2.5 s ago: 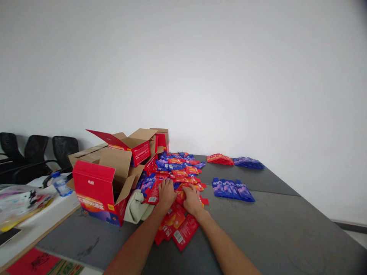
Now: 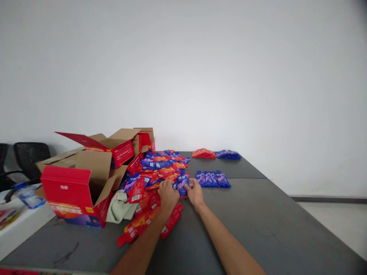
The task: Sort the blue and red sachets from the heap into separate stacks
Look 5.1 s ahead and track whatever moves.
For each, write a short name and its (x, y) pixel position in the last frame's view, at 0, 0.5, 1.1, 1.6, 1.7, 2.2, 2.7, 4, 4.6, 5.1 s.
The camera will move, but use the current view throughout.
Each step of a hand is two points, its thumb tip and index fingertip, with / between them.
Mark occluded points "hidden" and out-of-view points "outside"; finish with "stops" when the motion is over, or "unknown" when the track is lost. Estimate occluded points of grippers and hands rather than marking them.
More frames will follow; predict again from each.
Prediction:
blue sachet: (182, 185) (201, 179) (217, 174) (216, 176) (216, 176) (217, 176) (217, 176) (217, 176) hidden hidden
blue sachet: (172, 188) (179, 193) (179, 193) (179, 193) (179, 193) (179, 193) (183, 190) (197, 176) (207, 177) (209, 177)
left hand: (174, 189)/(174, 185) (199, 188)/(202, 181) (217, 183)/(216, 178) (217, 183)/(218, 180) (217, 184)/(218, 180) (204, 187)/(202, 181) (190, 189)/(188, 188) (195, 176)/(197, 177) (204, 176)/(204, 172) (207, 176)/(207, 174)
right hand: (186, 183)/(188, 180) (205, 180)/(205, 177) (224, 185)/(219, 176) (223, 185)/(218, 178) (223, 185)/(219, 178) (214, 185)/(211, 178) (197, 191)/(193, 188) (200, 187)/(200, 176) (219, 186)/(218, 177) (223, 185)/(219, 179)

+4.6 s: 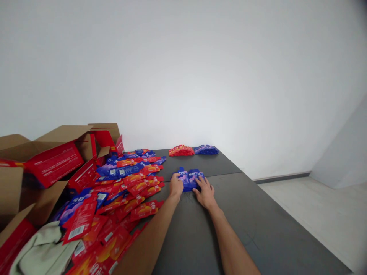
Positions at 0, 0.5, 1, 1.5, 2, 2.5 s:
left hand: (180, 180)/(180, 175) (183, 179)/(183, 176) (184, 181)/(185, 181) (161, 187)/(163, 182) (110, 203)/(106, 195) (92, 210)/(92, 204)
right hand: (197, 189)/(195, 179) (201, 188)/(196, 180) (200, 187)/(197, 179) (176, 188)/(173, 181) (126, 198)/(122, 194) (111, 204)/(110, 204)

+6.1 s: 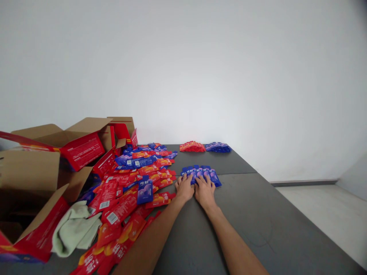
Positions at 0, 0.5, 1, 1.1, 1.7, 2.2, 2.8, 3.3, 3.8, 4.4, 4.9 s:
blue sachet: (145, 191) (145, 191) (145, 191) (145, 191) (144, 188) (147, 196) (158, 190) (177, 182) (206, 172) stops
left hand: (193, 186)/(192, 175) (191, 188)/(192, 174) (189, 189)/(190, 175) (185, 189)/(187, 176) (150, 195)/(148, 182) (144, 209)/(145, 190) (153, 197)/(161, 189) (172, 189)/(173, 180) (204, 181)/(208, 177) (210, 182)/(212, 179) (209, 183)/(211, 180)
right hand: (198, 185)/(195, 178) (203, 187)/(197, 178) (197, 187)/(194, 178) (194, 188)/(191, 178) (158, 198)/(157, 188) (149, 210)/(148, 193) (162, 198)/(158, 188) (178, 191)/(181, 177) (213, 182)/(211, 173) (217, 182)/(214, 176) (216, 183)/(214, 175)

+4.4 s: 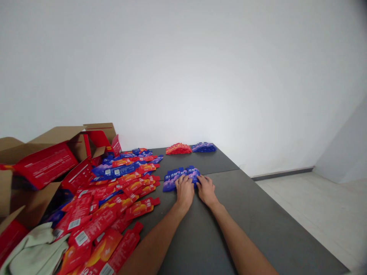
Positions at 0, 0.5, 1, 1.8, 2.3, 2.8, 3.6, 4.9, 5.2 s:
blue sachet: hidden hidden hidden (106, 172) (107, 173) (104, 170) (128, 187) (179, 175) (185, 172)
left hand: (192, 184)/(194, 180) (191, 185)/(193, 182) (163, 186)/(164, 182) (112, 178)/(112, 171) (112, 175)/(115, 169) (105, 172)/(110, 170) unknown
right hand: (199, 183)/(197, 177) (198, 185)/(197, 176) (173, 184)/(172, 176) (118, 178)/(118, 170) (116, 177)/(114, 171) (117, 170)/(110, 167) (140, 182)/(142, 179) (185, 185)/(187, 174) (194, 182)/(191, 176)

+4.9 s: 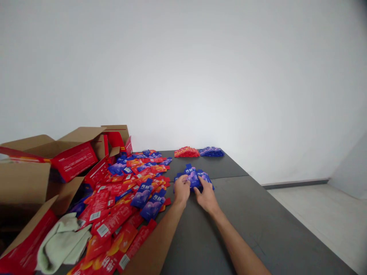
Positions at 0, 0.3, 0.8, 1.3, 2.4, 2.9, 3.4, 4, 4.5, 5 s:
blue sachet: (153, 206) (153, 206) (153, 206) (153, 206) (160, 204) (165, 204) (164, 200) (165, 198) (164, 189) (166, 195)
left hand: (189, 182)/(189, 175) (196, 183)/(197, 176) (197, 187)/(198, 180) (192, 191)/(193, 181) (160, 185)/(159, 190) (161, 184)/(160, 192) (160, 184)/(159, 193) (166, 189)/(165, 198) (169, 200)/(169, 196) (165, 191)/(166, 196)
right hand: (196, 187)/(198, 177) (204, 185)/(201, 179) (205, 188)/(201, 181) (203, 188)/(200, 180) (166, 197)/(164, 200) (167, 196)/(170, 203) (165, 198)/(170, 209) (168, 193)/(170, 207) (166, 197)/(167, 205) (172, 190)/(175, 201)

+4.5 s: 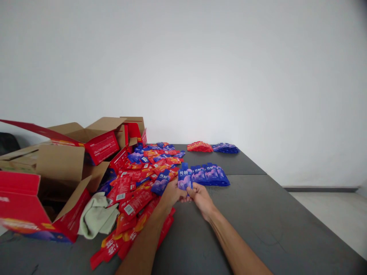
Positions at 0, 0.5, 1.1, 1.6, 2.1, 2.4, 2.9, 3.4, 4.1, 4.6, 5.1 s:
blue sachet: (185, 179) (187, 185) (189, 181) (205, 171) stops
blue sachet: (161, 183) (161, 183) (161, 183) (161, 183) (161, 183) (161, 183) (161, 183) (163, 179) (180, 183) (176, 191) (188, 176)
left hand: (190, 190)/(188, 186) (186, 181)/(185, 186) (189, 185)/(188, 185) (204, 173)/(201, 169) (204, 175)/(203, 176) (203, 176)/(202, 176) (185, 184)/(183, 179) (164, 186)/(162, 177) (183, 183)/(176, 176) (173, 177)/(173, 183) (191, 184)/(186, 179)
right hand: (187, 186)/(188, 194) (194, 180)/(195, 191) (192, 182)/(193, 184) (214, 181)/(213, 172) (212, 182)/(210, 174) (211, 182)/(209, 174) (195, 187)/(191, 179) (190, 191)/(186, 184) (185, 188)/(183, 191) (179, 195)/(180, 197) (195, 181)/(198, 178)

